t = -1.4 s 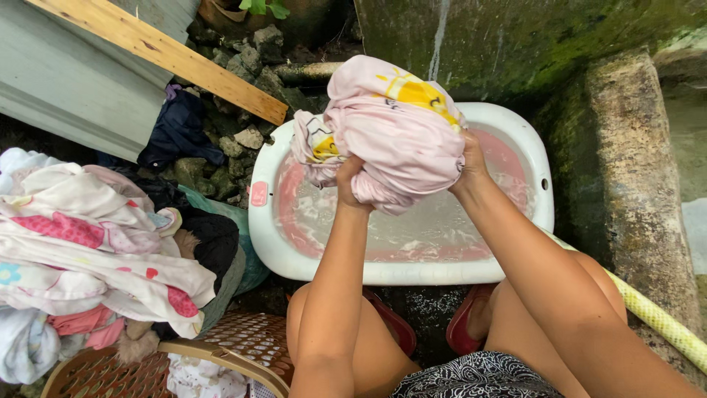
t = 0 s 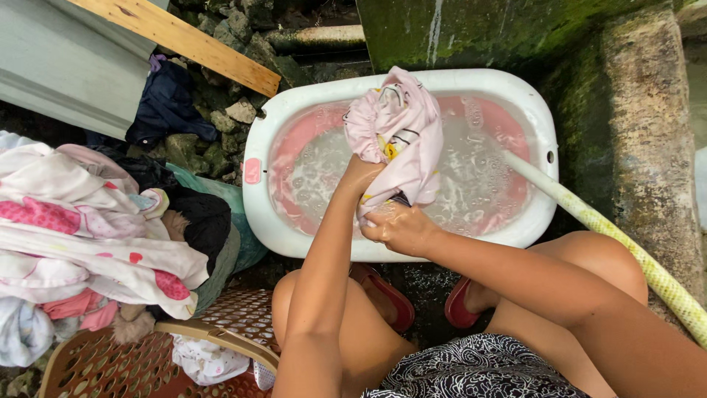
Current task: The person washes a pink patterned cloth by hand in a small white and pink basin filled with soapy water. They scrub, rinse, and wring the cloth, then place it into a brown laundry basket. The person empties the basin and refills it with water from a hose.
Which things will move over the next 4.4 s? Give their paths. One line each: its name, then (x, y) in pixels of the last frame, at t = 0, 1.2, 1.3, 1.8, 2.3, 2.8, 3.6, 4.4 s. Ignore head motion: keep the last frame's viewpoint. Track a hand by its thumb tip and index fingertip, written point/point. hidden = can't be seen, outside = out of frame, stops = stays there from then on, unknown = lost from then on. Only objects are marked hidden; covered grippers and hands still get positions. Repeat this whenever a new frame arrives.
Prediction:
pink patterned cloth: (398, 142) (400, 145) (401, 145) (411, 149) (389, 123) (363, 110) (385, 105) (269, 191)
left hand: (393, 159)/(392, 155) (409, 172)/(389, 153) (407, 174)/(387, 155) (413, 174)/(391, 144) (388, 148)/(372, 127) (377, 145)/(347, 124) (404, 153)/(369, 128) (287, 275)/(229, 253)
right hand: (387, 234)/(369, 232) (386, 230)/(374, 229) (384, 228)/(368, 227) (386, 224)/(377, 222) (387, 209)/(377, 205) (447, 149)/(431, 130) (395, 169)/(408, 128) (308, 281)/(300, 214)

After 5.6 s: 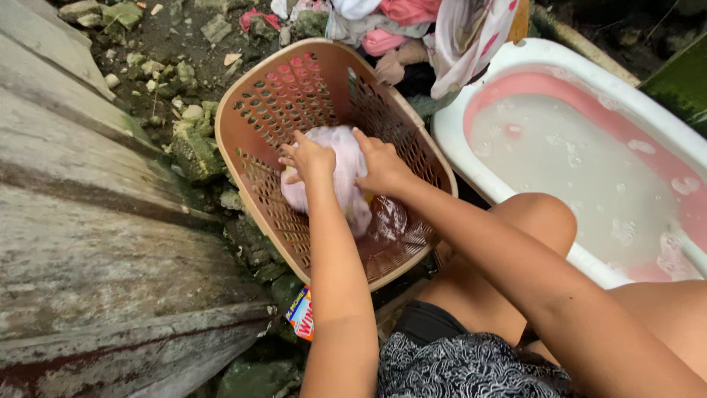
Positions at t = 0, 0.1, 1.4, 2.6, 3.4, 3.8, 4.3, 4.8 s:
pink patterned cloth: (335, 188) (339, 206) stops
white and pink basin: (585, 171) (585, 171) (585, 171) (563, 179) (580, 175) (590, 170) (590, 176) (577, 174)
left hand: (327, 152)/(293, 133) (334, 157)/(309, 133) (563, 197)/(553, 184) (507, 216)/(485, 213) (530, 208)/(512, 201) (545, 199)/(525, 192) (542, 203)/(519, 196) (527, 211)/(509, 205)
right hand: (356, 187)/(358, 132) (361, 186)/(361, 129) (557, 218)/(579, 189) (536, 257)/(537, 229) (559, 254)/(555, 222) (574, 254)/(569, 218) (573, 254)/(568, 217) (545, 246)/(545, 208)

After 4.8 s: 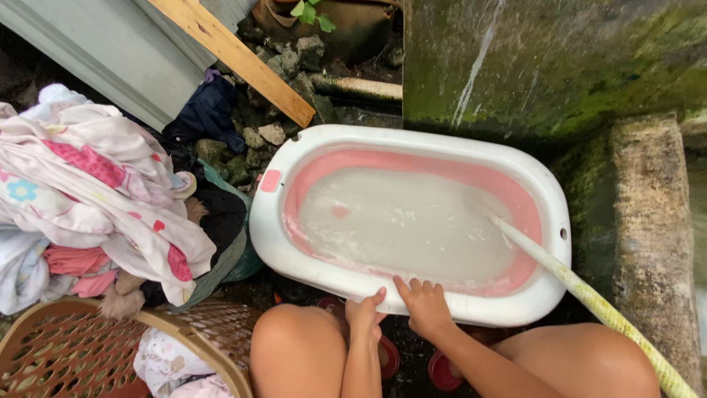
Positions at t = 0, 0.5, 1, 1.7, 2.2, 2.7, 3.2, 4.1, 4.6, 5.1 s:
white and pink basin: (410, 224) (416, 223) (416, 221) (418, 220) (421, 222) (423, 222) (428, 225) (426, 228) (426, 217) (427, 217)
left hand: (383, 293)/(372, 288) (380, 275)/(371, 271) (379, 266)/(371, 263) (386, 261)/(380, 256) (385, 263)/(380, 259) (385, 265)/(381, 260) (388, 261)/(383, 255) (389, 261)/(387, 257) (388, 241)/(381, 235) (387, 235)/(378, 235)
right hand: (419, 313)/(399, 277) (422, 303)/(399, 265) (425, 298)/(400, 258) (430, 291)/(403, 252) (433, 295)/(405, 255) (431, 296)/(406, 257) (435, 292)/(405, 250) (437, 294)/(411, 252) (433, 274)/(407, 234) (431, 271)/(405, 233)

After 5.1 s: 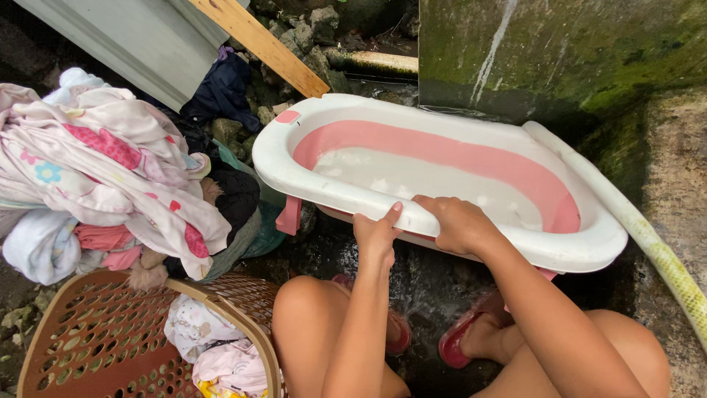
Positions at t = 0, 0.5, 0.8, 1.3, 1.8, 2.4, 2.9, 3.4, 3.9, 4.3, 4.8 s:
white and pink basin: (439, 184) (439, 186) (439, 185) (439, 184) (437, 186) (435, 186) (433, 184) (434, 182) (435, 184) (436, 187) (428, 201)
left hand: (398, 204)/(389, 204) (396, 205)/(387, 203) (395, 206)/(385, 205) (403, 201)/(396, 201) (401, 205)/(394, 204) (400, 209)/(395, 205) (400, 183)/(395, 181) (399, 182)/(393, 182) (334, 178)/(342, 180) (355, 181)/(351, 177) (350, 180)/(348, 176)
right hand: (442, 238)/(415, 200) (440, 238)/(413, 201) (439, 239)/(413, 202) (443, 228)/(418, 195) (441, 234)/(415, 201) (443, 236)/(418, 201) (447, 217)/(420, 180) (439, 210)/(423, 177) (441, 216)/(424, 187) (440, 229)/(423, 199) (443, 221)/(422, 192)

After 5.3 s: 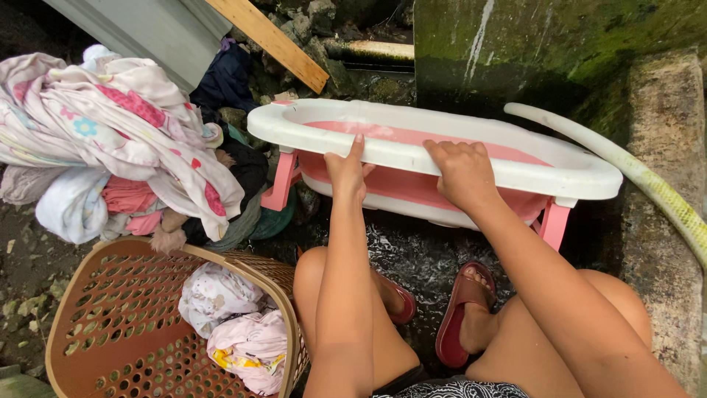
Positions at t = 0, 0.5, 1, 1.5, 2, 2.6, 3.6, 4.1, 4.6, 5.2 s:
white and pink basin: (429, 164) (432, 156) (435, 145) (440, 137) (440, 135) (428, 158) (421, 167) (421, 157) (430, 115) (416, 103)
left hand: (359, 136)/(354, 138) (365, 111)/(353, 120) (371, 92)/(354, 109) (380, 76)/(354, 95) (378, 76)/(353, 98) (448, 119)/(367, 139) (383, 140)/(331, 142) (405, 109)/(339, 118) (453, 55)/(379, 40) (460, 59)/(426, 20)
right hand: (450, 168)/(429, 143) (413, 154)/(436, 126) (417, 132)/(444, 112) (439, 98)/(458, 74) (471, 106)/(467, 92) (485, 147)/(486, 129) (474, 188)/(475, 163) (495, 170)/(498, 145) (527, 146)/(530, 123) (512, 142)/(514, 128)

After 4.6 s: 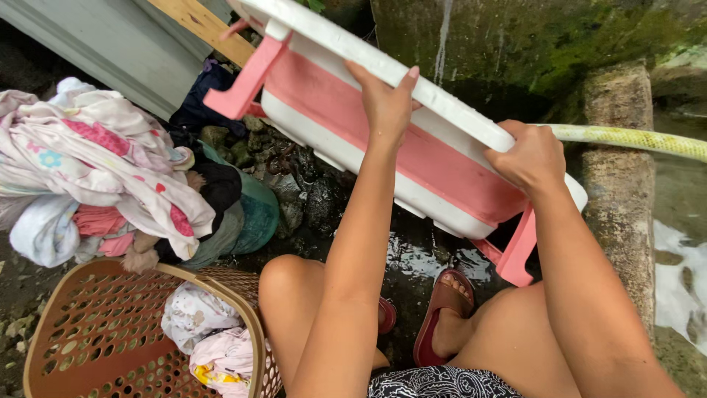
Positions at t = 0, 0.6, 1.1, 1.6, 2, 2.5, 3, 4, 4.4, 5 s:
white and pink basin: (398, 127) (386, 116) (382, 120) (380, 137) (387, 153) (392, 155) (389, 179) (388, 191) (389, 200) (406, 186)
left hand: (412, 71)/(345, 59) (422, 73)/(390, 38) (416, 73)/(385, 39) (389, 64)/(339, 91) (356, 99)/(311, 101) (348, 132)/(316, 125) (331, 187)/(308, 173) (369, 223)/(345, 218) (371, 230)/(347, 224) (394, 252)/(374, 257)
right hand: (492, 153)/(495, 131) (480, 149)/(482, 136) (471, 151)/(474, 140) (458, 161)/(463, 142) (466, 167)/(468, 145) (448, 186)/(454, 162) (406, 265)/(403, 208) (426, 171)/(427, 151) (444, 156)/(453, 116) (459, 136)/(462, 100)

